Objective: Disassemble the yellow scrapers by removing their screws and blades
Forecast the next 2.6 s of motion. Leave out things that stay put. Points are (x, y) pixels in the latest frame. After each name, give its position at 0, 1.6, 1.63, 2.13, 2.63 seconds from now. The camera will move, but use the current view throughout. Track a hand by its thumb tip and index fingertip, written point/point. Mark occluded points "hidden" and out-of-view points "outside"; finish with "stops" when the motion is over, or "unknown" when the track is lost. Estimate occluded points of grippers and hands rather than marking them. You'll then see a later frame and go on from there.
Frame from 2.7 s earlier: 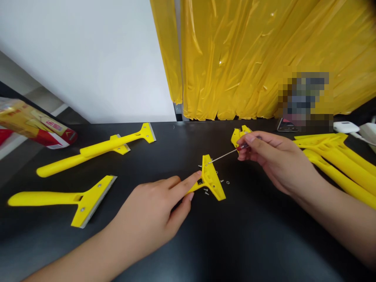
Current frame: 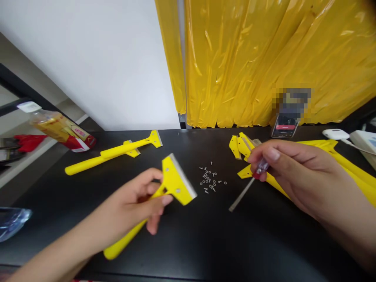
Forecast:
small red-handled screwdriver: (254, 177) (241, 177) (239, 178) stops
yellow scraper: (150, 208) (183, 194) stops
metal blade with yellow clamp plate: (182, 176) (204, 167) stops
left hand: (180, 192)/(179, 195) (198, 182)/(198, 196) stops
right hand: (262, 152)/(251, 163) (246, 183)/(239, 182) (246, 183)/(239, 182) (247, 189)/(240, 181) (245, 187)/(240, 184)

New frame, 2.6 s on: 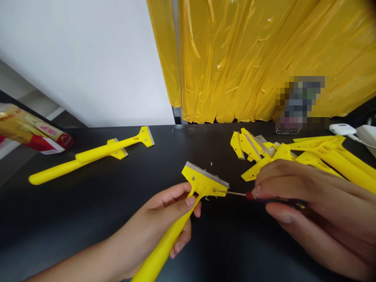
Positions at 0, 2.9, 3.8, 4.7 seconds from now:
small red-handled screwdriver: (254, 196) hidden (218, 184) (222, 186)
yellow scraper: (179, 223) (178, 220) (180, 230) (182, 233)
metal blade with yellow clamp plate: (207, 175) (203, 172) (208, 179) (215, 190)
left hand: (198, 194)/(197, 213) (194, 197)/(188, 214) (199, 207)/(190, 222) (205, 213)/(196, 227)

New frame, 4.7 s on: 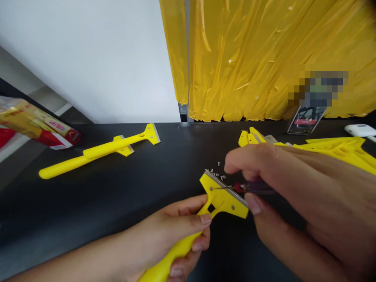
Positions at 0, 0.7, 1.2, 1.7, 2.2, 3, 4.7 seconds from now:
small red-handled screwdriver: (240, 188) (235, 185) (236, 180) hidden hidden hidden (333, 160)
yellow scraper: (192, 234) (190, 230) (191, 232) (178, 213) (186, 194) (182, 197) hidden
yellow scraper: (122, 143) (122, 143) (122, 143) (122, 143) (122, 143) (122, 143) (180, 157)
metal blade with yellow clamp plate: (226, 190) (224, 186) (223, 186) (208, 158) (217, 179) (256, 140) hidden
metal blade with yellow clamp plate: (156, 133) (156, 133) (156, 133) (156, 133) (156, 133) (156, 133) (216, 126)
left hand: (215, 215)/(206, 229) (212, 210)/(204, 222) (211, 210)/(204, 226) (195, 189)/(197, 207) (191, 198)/(203, 179) (193, 202)/(202, 176) (177, 172)/(177, 163)
right hand: (249, 188)/(229, 168) (241, 188)/(218, 161) (236, 180)/(213, 153) (266, 141)/(242, 141) (220, 193)/(226, 202) (263, 151)/(270, 159) (368, 124)/(314, 134)

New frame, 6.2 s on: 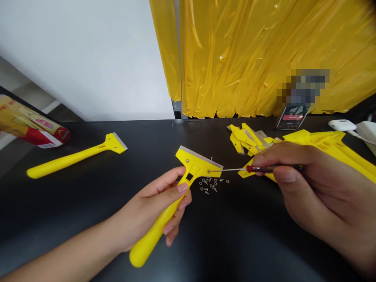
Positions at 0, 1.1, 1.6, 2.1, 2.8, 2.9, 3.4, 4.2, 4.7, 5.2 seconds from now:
small red-handled screwdriver: (253, 168) (231, 159) (229, 159) (227, 158) (228, 161) (223, 168) (233, 161) (229, 160) (220, 165) (217, 166)
yellow scraper: (173, 204) (178, 216) (177, 210) (174, 213) (175, 212) (175, 213) (176, 215) (176, 217) stops
metal blade with yellow clamp plate: (201, 158) (203, 161) (204, 163) (203, 163) (204, 163) (204, 164) (206, 166) (208, 170) (211, 172) (211, 172)
left hand: (190, 184)/(190, 186) (196, 182)/(194, 192) (195, 183)/(195, 197) (191, 186)/(194, 198) (192, 186)/(195, 198) (192, 186)/(196, 197) (193, 188)/(199, 196) (194, 192)/(199, 198) (198, 197)/(199, 204) (196, 197)/(200, 202)
right hand: (268, 167)/(256, 166) (236, 160)/(247, 167) (227, 155)/(211, 144) (221, 166)/(215, 147) (232, 159)/(211, 146) (226, 160)/(213, 148) (225, 166)/(216, 160) (229, 152)/(225, 160) (223, 161)/(214, 162) (229, 164)/(209, 162)

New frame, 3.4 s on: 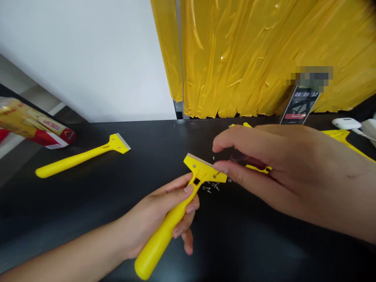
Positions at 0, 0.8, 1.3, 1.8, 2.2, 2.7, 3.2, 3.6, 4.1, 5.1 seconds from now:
small red-handled screwdriver: (234, 159) (230, 158) (221, 164) (218, 165) (218, 165) (215, 176) (223, 176) (222, 173) (223, 172) (227, 170)
yellow scraper: (179, 212) (179, 214) (181, 217) (180, 216) (180, 216) (182, 219) stops
metal blade with yellow clamp plate: (207, 164) (210, 168) (213, 170) (212, 170) (212, 170) (218, 177) stops
left hand: (196, 186)/(201, 194) (196, 191)/(201, 196) (200, 195)/(201, 202) (199, 195)/(202, 200) (198, 195)/(201, 200) (204, 202)/(203, 216) (203, 206)/(208, 213) (203, 202)/(208, 210) (203, 204)/(209, 212) (202, 201)/(211, 203)
right hand: (227, 164)/(217, 159) (231, 150)/(226, 158) (225, 160)/(215, 161) (230, 163)/(211, 160) (232, 164)/(210, 161) (244, 187)/(218, 188) (235, 181)/(233, 188) (230, 176)/(213, 173) unknown

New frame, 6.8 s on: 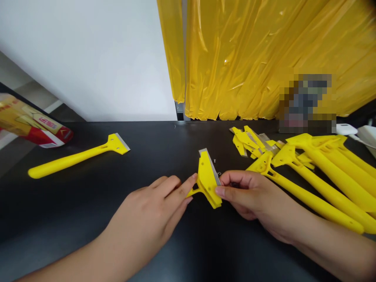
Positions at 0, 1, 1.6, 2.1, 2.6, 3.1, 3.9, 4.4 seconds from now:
small red-handled screwdriver: hidden hidden (274, 227) (283, 208) (294, 183) (308, 150) (263, 175) (255, 178)
yellow scraper: (183, 196) (177, 186) (235, 190) (334, 185) (312, 173) hidden hidden hidden
yellow scraper: (81, 156) (81, 156) (81, 156) (81, 156) (91, 153) (179, 213) (183, 208) (182, 210)
metal blade with yellow clamp plate: (210, 172) (255, 145) hidden hidden hidden hidden hidden hidden
left hand: (188, 201)/(197, 178) (173, 198)/(204, 179) (240, 180)/(251, 167) (210, 164)/(210, 136) (108, 155)/(106, 151) (203, 178)/(197, 187) (201, 186)/(197, 202) (201, 186)/(196, 202)
right hand: (210, 194)/(222, 197) (263, 146)/(265, 143) (250, 232)/(259, 248) (295, 177)/(336, 195) (305, 158)/(318, 157) (334, 137)/(302, 135) (271, 191)/(267, 174) (267, 194)/(263, 181)

